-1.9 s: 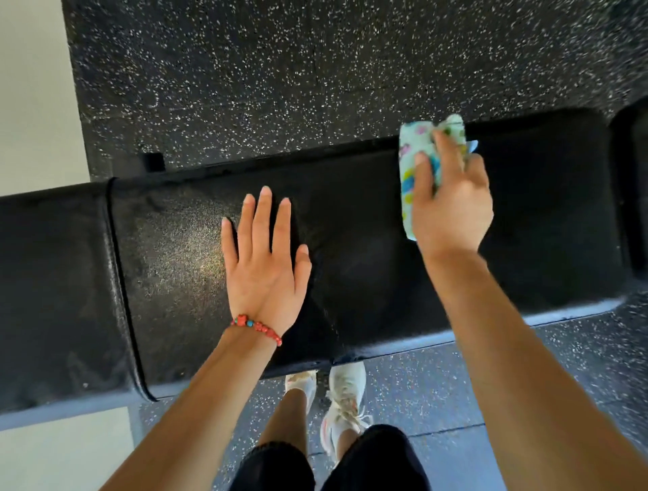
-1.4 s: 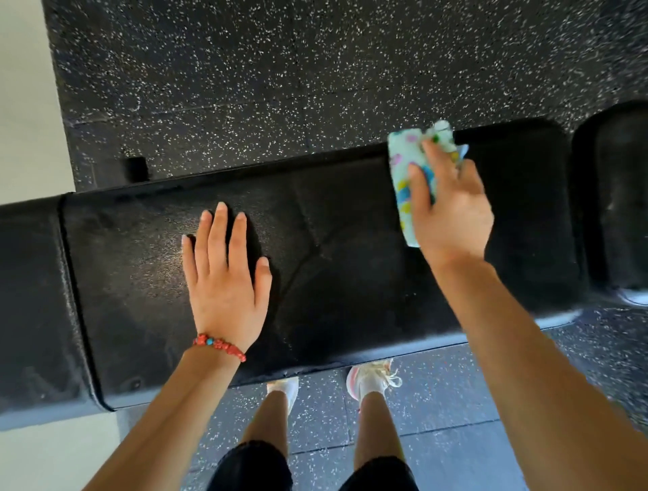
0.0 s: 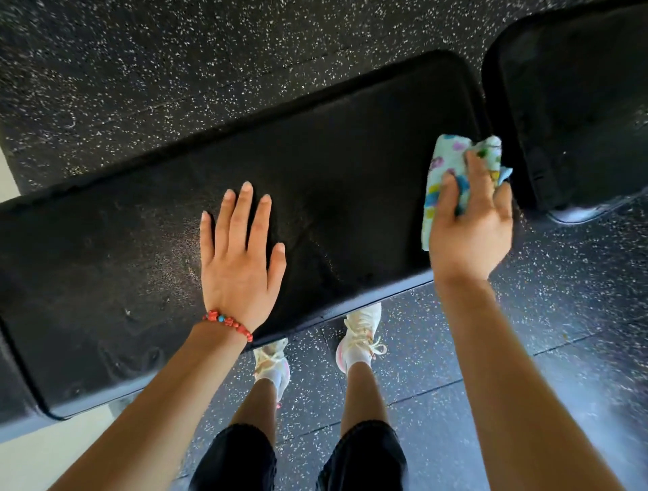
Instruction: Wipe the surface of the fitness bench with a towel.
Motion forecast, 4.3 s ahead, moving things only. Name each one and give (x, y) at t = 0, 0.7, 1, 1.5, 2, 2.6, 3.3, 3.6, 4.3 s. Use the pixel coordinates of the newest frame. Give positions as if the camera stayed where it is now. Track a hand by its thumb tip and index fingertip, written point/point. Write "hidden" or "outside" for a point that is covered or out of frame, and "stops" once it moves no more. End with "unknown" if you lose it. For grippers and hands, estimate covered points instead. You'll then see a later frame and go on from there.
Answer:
light blue towel with colorful pattern: (457, 184) (473, 211) (461, 164) (504, 184) (606, 176) (564, 76) (552, 60) outside outside
left hand: (274, 237)/(258, 197) (329, 210)/(315, 166) (376, 186)/(362, 144) (387, 181)/(369, 144) (500, 137)/(484, 97) (484, 132)/(465, 95) (504, 119)/(481, 84) (573, 88)/(553, 46) (564, 89)/(547, 46)
right hand: (449, 174)/(466, 151) (468, 199)/(483, 176) (455, 148)/(469, 122) (495, 173)/(505, 150) (601, 165)/(612, 146) (562, 64)/(576, 44) (551, 47)/(560, 31) outside outside

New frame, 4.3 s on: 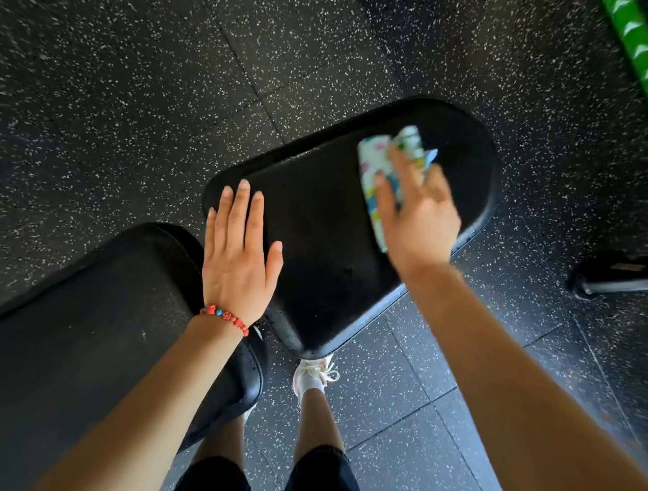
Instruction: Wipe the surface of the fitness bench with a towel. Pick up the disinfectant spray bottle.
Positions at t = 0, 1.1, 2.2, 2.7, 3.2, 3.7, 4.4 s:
light blue towel with colorful pattern: (390, 184) (292, 326) outside hidden hidden hidden hidden
left hand: (273, 236)/(253, 193) (259, 279)/(254, 234) outside unknown
right hand: (379, 175)/(391, 148) (284, 322)/(295, 297) unknown

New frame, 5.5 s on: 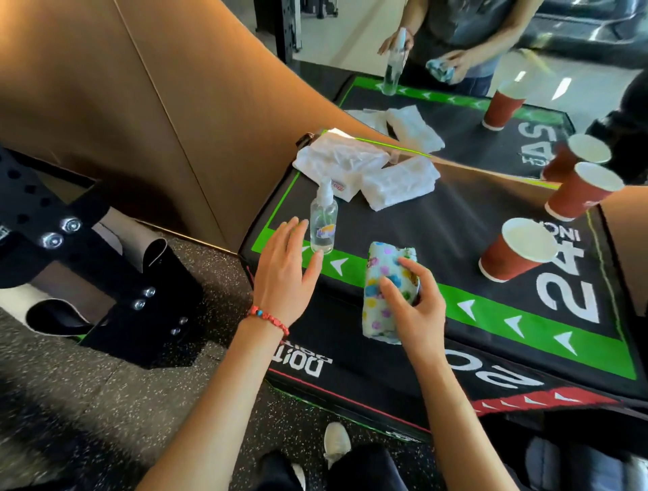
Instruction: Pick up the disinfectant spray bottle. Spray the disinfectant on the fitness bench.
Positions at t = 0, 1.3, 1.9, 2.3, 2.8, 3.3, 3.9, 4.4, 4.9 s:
light blue towel with colorful pattern: (388, 290) (285, 325) (191, 375) (163, 470) outside outside hidden hidden hidden
small clear spray bottle: (323, 220) (215, 347) (154, 453) outside outside outside outside hidden hidden
left hand: (316, 251)/(302, 223) (215, 318)/(206, 322) (129, 419)/(138, 437) outside outside unknown
right hand: (381, 278)/(395, 263) (278, 313)/(287, 294) (179, 370)/(178, 348) (144, 473)/(129, 452) outside outside unknown

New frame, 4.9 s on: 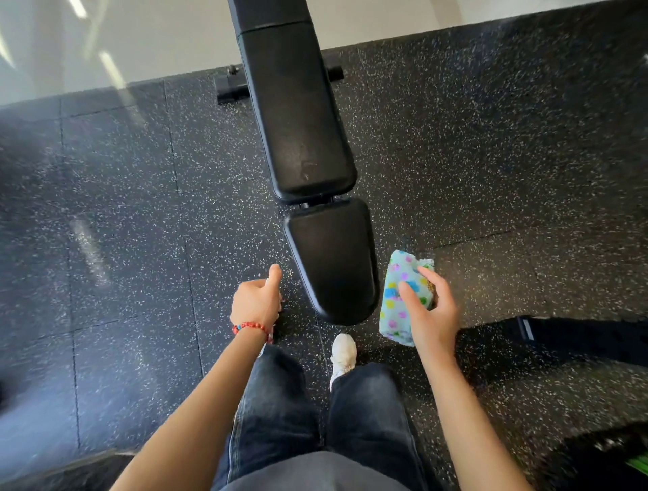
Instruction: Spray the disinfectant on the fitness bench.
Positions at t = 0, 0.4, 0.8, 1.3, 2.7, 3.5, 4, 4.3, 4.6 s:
light blue towel with colorful pattern: (405, 296) (353, 284) (358, 275) (354, 222) (291, 86) outside outside outside outside
small clear spray bottle: (273, 314) (259, 269) (246, 229) (253, 185) (212, 60) outside outside outside outside
left hand: (274, 263)/(274, 299) (261, 213)/(249, 250) (263, 183)/(251, 217) (272, 136)/(261, 171) (237, 18)/(230, 58) outside outside outside outside
right hand: (401, 283)/(416, 266) (355, 272)/(373, 261) (363, 263)/(382, 258) (356, 211)/(373, 204) (294, 81)/(310, 74) outside outside outside outside

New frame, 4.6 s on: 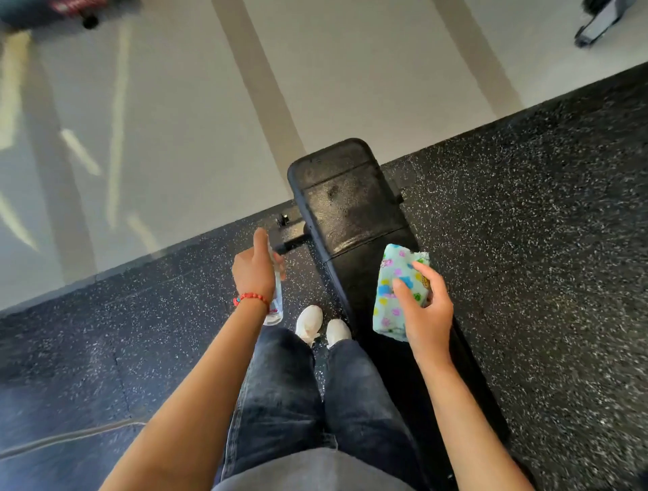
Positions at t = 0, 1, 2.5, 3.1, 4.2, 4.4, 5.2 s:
light blue towel with colorful pattern: (399, 291) (3, 373) outside outside outside outside outside
small clear spray bottle: (274, 285) outside outside outside outside outside outside
left hand: (257, 228)/(281, 261) outside outside outside outside outside outside
right hand: (394, 278)/(409, 261) outside outside outside outside outside outside

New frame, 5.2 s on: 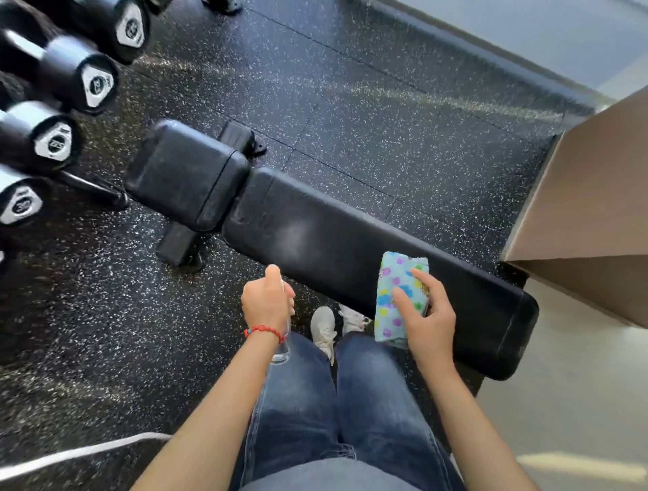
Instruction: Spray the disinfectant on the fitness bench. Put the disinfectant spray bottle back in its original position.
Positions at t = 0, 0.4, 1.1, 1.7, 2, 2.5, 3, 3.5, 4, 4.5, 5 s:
light blue towel with colorful pattern: (400, 297) (338, 222) (211, 156) (94, 144) (69, 160) outside outside outside outside outside outside
small clear spray bottle: (283, 323) (239, 281) (115, 212) (1, 202) outside outside outside outside outside outside outside
left hand: (275, 270)/(297, 296) (216, 234)/(244, 253) (89, 164)/(122, 185) outside/(12, 174) outside outside outside outside outside outside outside
right hand: (395, 291)/(410, 272) (331, 218)/(340, 193) (209, 154)/(208, 127) (89, 143)/(85, 116) (61, 160)/(51, 135) outside outside outside outside outside outside

